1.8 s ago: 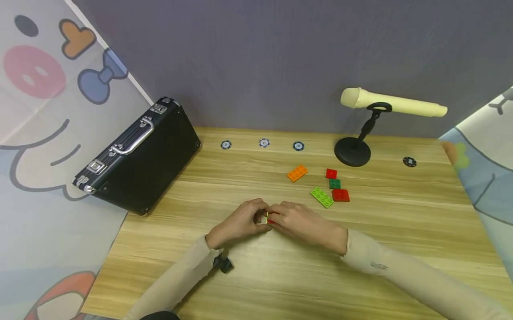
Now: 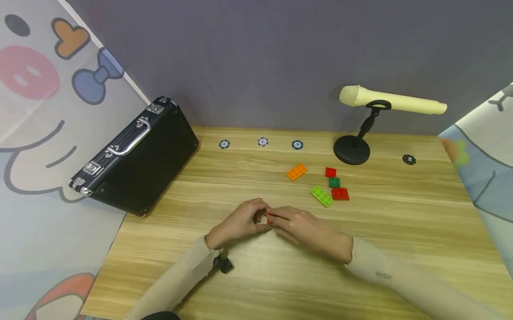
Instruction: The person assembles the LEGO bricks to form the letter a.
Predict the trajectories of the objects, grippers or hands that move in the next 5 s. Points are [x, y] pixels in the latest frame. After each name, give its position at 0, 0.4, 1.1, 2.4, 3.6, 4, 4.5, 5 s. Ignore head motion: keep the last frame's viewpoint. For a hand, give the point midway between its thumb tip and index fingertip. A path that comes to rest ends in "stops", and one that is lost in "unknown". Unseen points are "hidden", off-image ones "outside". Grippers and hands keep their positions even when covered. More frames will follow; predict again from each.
small red square LEGO brick: [330, 172] [330, 172] [331, 172] [315, 177] [296, 218] stops
right hand: [271, 229] [288, 219] [329, 175] [312, 179] [293, 226] stops

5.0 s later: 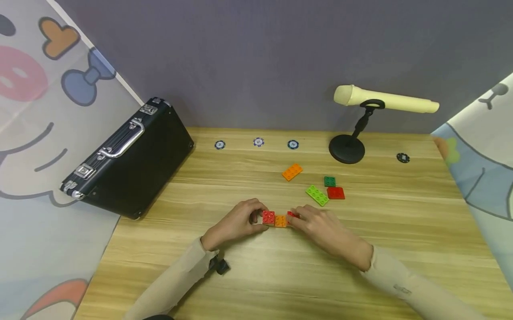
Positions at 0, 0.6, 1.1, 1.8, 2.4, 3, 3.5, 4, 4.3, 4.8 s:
multicolored LEGO assembly: [281, 221] [281, 221] [281, 222] [280, 222] [281, 222] [281, 222] [269, 223] hidden hidden hidden
dark green square LEGO brick: [329, 181] [329, 181] [329, 181] [327, 177] [324, 176] hidden hidden [267, 214] stops
right hand: [292, 227] [297, 219] [330, 179] [323, 179] [321, 178] [297, 196] [268, 225] stops

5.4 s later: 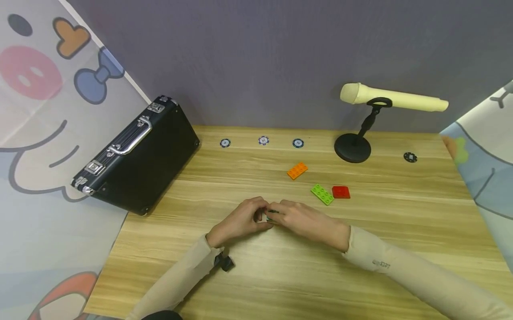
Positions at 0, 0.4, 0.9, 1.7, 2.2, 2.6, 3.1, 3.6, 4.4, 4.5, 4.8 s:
lime green rectangular LEGO brick: hidden hidden [320, 192] [312, 196] [308, 198] [300, 200] [282, 214] stops
right hand: [271, 222] [271, 224] [315, 192] [313, 202] [311, 202] [298, 210] [280, 225] stops

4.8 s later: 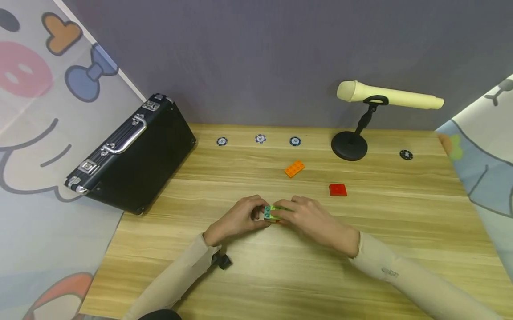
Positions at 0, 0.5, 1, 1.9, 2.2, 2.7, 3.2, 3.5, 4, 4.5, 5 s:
orange rectangular LEGO brick: [294, 169] [294, 169] [292, 172] [294, 185] [291, 192] [280, 209] [279, 212] [279, 211] [281, 212] stops
right hand: [276, 222] [283, 204] [291, 176] [294, 185] [291, 197] [279, 217] [278, 219] [278, 220] [279, 221] [279, 220] [309, 199]

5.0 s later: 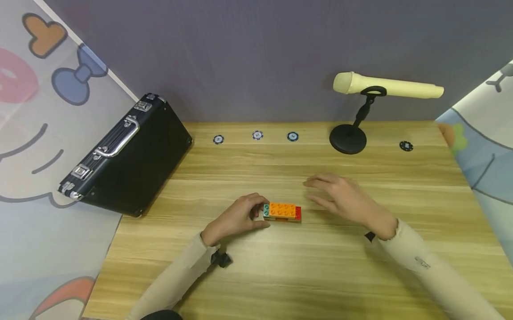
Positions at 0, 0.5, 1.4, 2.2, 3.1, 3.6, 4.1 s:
multicolored LEGO assembly: [282, 214] [283, 214] [283, 199] [282, 196] stops
small red square LEGO brick: [298, 212] [299, 212] [295, 194] [294, 189] stops
dark green square LEGO brick: [267, 210] [268, 210] [272, 195] [271, 192] stops
orange rectangular LEGO brick: [282, 210] [283, 209] [283, 186] stops
wider red LEGO piece: [338, 186] [340, 184] [337, 187] [330, 188] [305, 209] stops
left hand: [268, 219] [276, 215] [277, 189] [275, 185] [277, 199] stops
right hand: [307, 196] [339, 190] [337, 190] [330, 191] [300, 206] [296, 202] [295, 203]

